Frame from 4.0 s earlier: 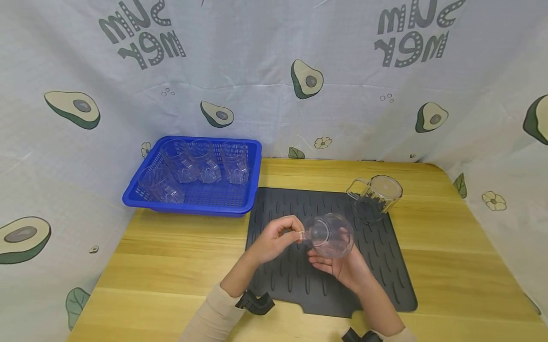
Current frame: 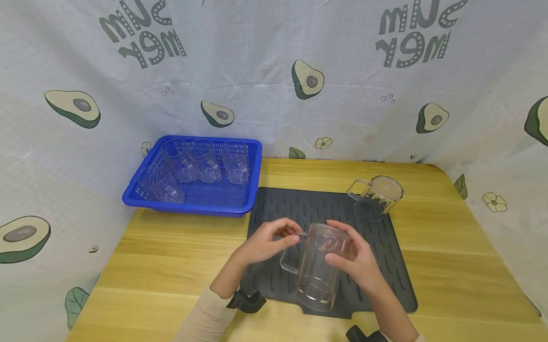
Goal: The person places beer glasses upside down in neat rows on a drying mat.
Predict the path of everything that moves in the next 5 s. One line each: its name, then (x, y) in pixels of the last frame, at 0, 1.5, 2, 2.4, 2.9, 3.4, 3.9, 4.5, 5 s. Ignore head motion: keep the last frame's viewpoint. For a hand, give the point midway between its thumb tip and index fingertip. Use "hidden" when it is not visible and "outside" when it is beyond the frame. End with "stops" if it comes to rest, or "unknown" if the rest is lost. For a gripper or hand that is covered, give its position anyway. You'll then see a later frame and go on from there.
clear beer glass with handle: (322, 266) (323, 250) (325, 240) (327, 231) (329, 218) (330, 208) (329, 200) (329, 196) (326, 196)
left hand: (310, 237) (311, 234) (316, 223) (319, 215) (321, 201) (324, 192) (325, 185) (324, 181) (321, 180)
right hand: (338, 240) (339, 242) (342, 233) (343, 224) (345, 211) (346, 201) (346, 193) (345, 188) (343, 187)

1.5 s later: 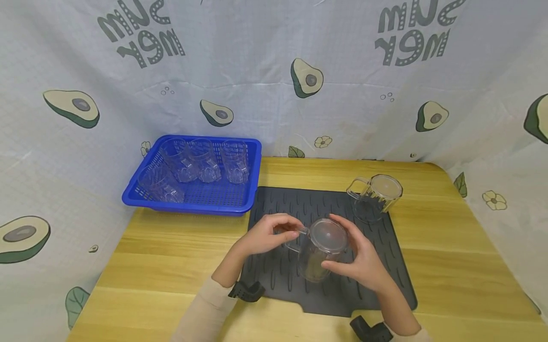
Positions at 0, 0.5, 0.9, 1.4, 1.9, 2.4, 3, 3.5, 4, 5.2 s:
clear beer glass with handle: (323, 249) (325, 239) (327, 229) (328, 217) (329, 206) (329, 198) (328, 195) stops
left hand: (310, 233) (316, 222) (318, 213) (321, 200) (323, 191) (325, 184) (324, 180) (320, 179) (317, 181) (297, 203)
right hand: (339, 241) (342, 232) (343, 223) (345, 209) (345, 200) (345, 192) (345, 187) (342, 186) (343, 185) (355, 215)

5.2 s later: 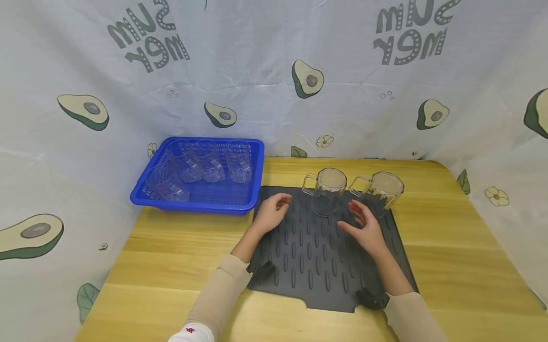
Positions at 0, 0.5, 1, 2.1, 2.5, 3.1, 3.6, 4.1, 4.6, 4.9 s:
left hand: (299, 201) (294, 213) (287, 218) (210, 189) (194, 187) (182, 187) (182, 188) (186, 188) (179, 186) (173, 184)
right hand: (357, 212) (370, 228) (380, 238) (387, 261) stops

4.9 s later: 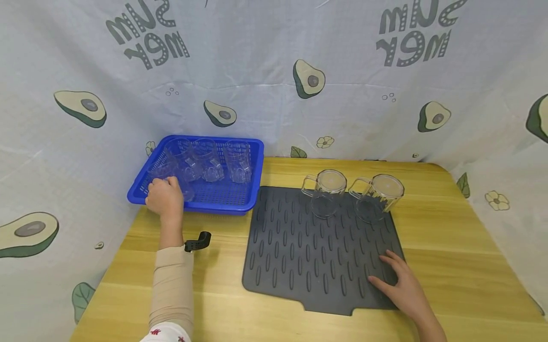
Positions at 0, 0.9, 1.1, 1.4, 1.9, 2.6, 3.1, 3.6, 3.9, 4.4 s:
clear beer glass with handle: (172, 180) (170, 177) (169, 175) (173, 172) (176, 170) (190, 171) (207, 175) (231, 182) (246, 186) (268, 197)
left hand: (171, 183) (162, 174) (162, 174) (161, 175) (160, 176) (171, 177) (188, 180) (213, 185) (229, 187) (253, 197)

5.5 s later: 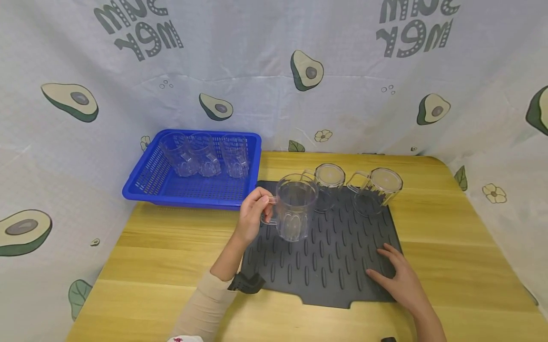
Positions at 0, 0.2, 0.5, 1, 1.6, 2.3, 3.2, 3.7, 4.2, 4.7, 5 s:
clear beer glass with handle: (295, 207) (300, 209) (304, 212) (312, 216) (315, 218) (317, 221) (322, 223) (320, 225) (322, 241) (324, 249) (324, 252)
left hand: (280, 202) (284, 204) (290, 206) (297, 210) (300, 212) (302, 214) (306, 219) (303, 220) (306, 235) (309, 246) (310, 249)

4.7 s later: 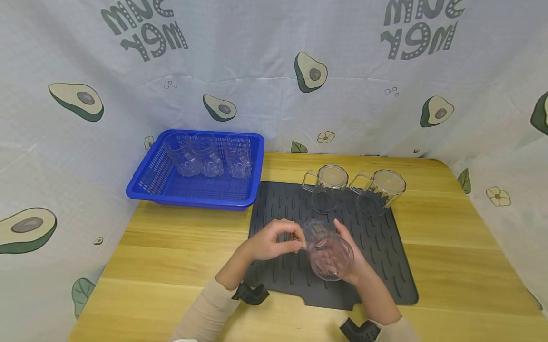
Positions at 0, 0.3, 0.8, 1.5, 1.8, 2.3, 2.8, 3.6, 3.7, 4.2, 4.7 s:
clear beer glass with handle: (327, 250) (327, 253) (324, 256) (321, 252) (321, 252) (321, 253) (319, 246) (313, 237) (313, 235) (308, 222) (302, 209)
left hand: (312, 247) (313, 250) (308, 230) (304, 217) (304, 217) (304, 221) (301, 226) (298, 220) (298, 219) (296, 207) (292, 193)
right hand: (334, 234) (330, 235) (330, 232) (337, 229) (337, 228) (337, 229) (335, 231) (330, 226) (329, 224) (324, 214) (317, 202)

